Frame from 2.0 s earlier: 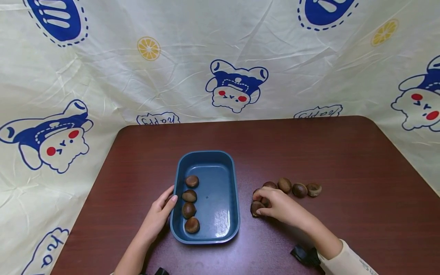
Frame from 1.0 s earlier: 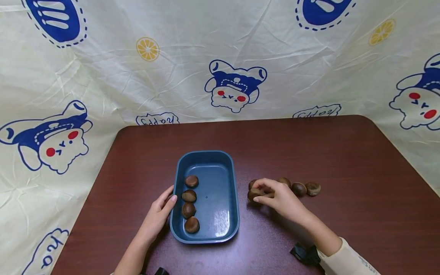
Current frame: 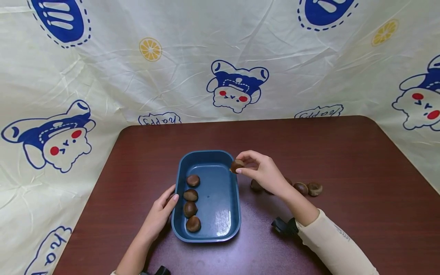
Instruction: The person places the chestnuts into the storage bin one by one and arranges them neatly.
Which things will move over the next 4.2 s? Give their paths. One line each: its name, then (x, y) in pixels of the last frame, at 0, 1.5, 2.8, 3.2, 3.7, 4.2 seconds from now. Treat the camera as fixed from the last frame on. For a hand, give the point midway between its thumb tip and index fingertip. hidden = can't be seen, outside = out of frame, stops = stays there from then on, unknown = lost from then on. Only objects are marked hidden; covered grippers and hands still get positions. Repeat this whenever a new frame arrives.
brown chestnut: (237, 167) (196, 170) stops
right hand: (244, 164) (205, 167) (208, 161) (212, 156) (227, 155) (251, 153)

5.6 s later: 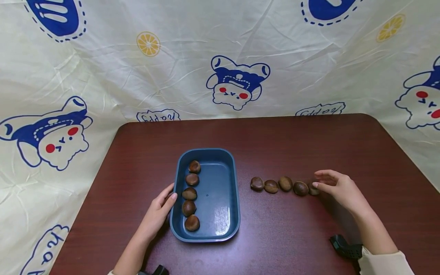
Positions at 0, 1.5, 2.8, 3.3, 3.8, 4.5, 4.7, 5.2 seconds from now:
brown chestnut: (315, 188) (315, 178) (241, 183) (210, 198) (209, 218) (211, 228) stops
right hand: (319, 177) (322, 175) (248, 178) (216, 193) (215, 215) (215, 222) (212, 216) (209, 193)

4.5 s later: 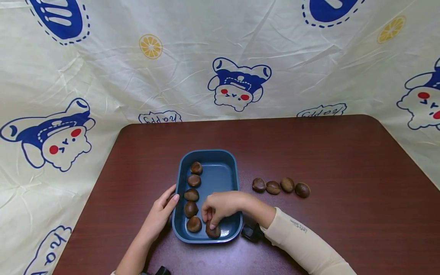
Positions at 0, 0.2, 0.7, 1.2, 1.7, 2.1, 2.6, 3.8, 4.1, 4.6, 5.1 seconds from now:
dark brown chestnut: (302, 190) (302, 190) (302, 190) (302, 190) (302, 190) (302, 190) (302, 190) (302, 179) (295, 173) (269, 170) (237, 175)
right hand: (217, 224) (214, 217) (211, 194) (233, 171) (269, 161) (304, 166) (309, 179) (306, 177) (299, 171) (274, 169) (242, 175)

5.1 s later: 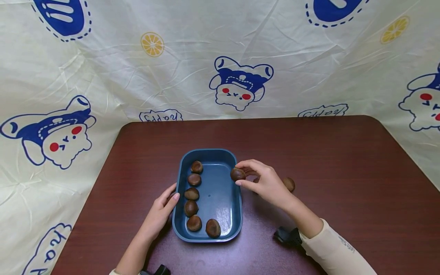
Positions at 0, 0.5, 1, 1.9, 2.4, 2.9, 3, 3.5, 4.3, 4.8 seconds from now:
dark brown chestnut: (238, 175) (212, 194) (207, 208) (210, 212) stops
right hand: (243, 175) (217, 194) (211, 209) (211, 207) (207, 197) (217, 181) (222, 177) (251, 168) (290, 173) (291, 183)

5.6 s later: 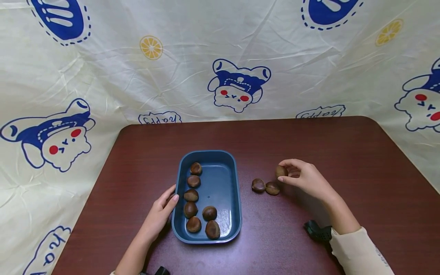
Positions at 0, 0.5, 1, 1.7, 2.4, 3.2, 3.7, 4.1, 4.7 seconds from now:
light brown chestnut: (282, 172) (257, 166) (228, 174) (208, 193) (208, 198) stops
right hand: (284, 171) (261, 166) (233, 174) (213, 193) (212, 199) (211, 186) (233, 173) (261, 170) (276, 180)

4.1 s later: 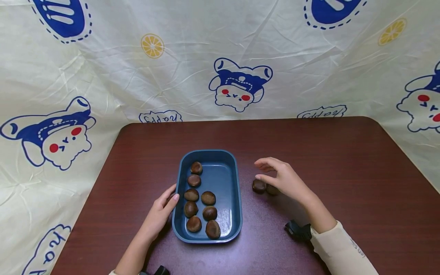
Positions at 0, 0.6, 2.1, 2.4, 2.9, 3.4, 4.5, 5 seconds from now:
brown chestnut: (273, 189) (273, 189) (262, 170) (244, 164) (217, 171) (207, 181) (208, 184) (208, 185)
right hand: (262, 170) (277, 180) (268, 171) (251, 165) (223, 171) (213, 179) (211, 183) (211, 174)

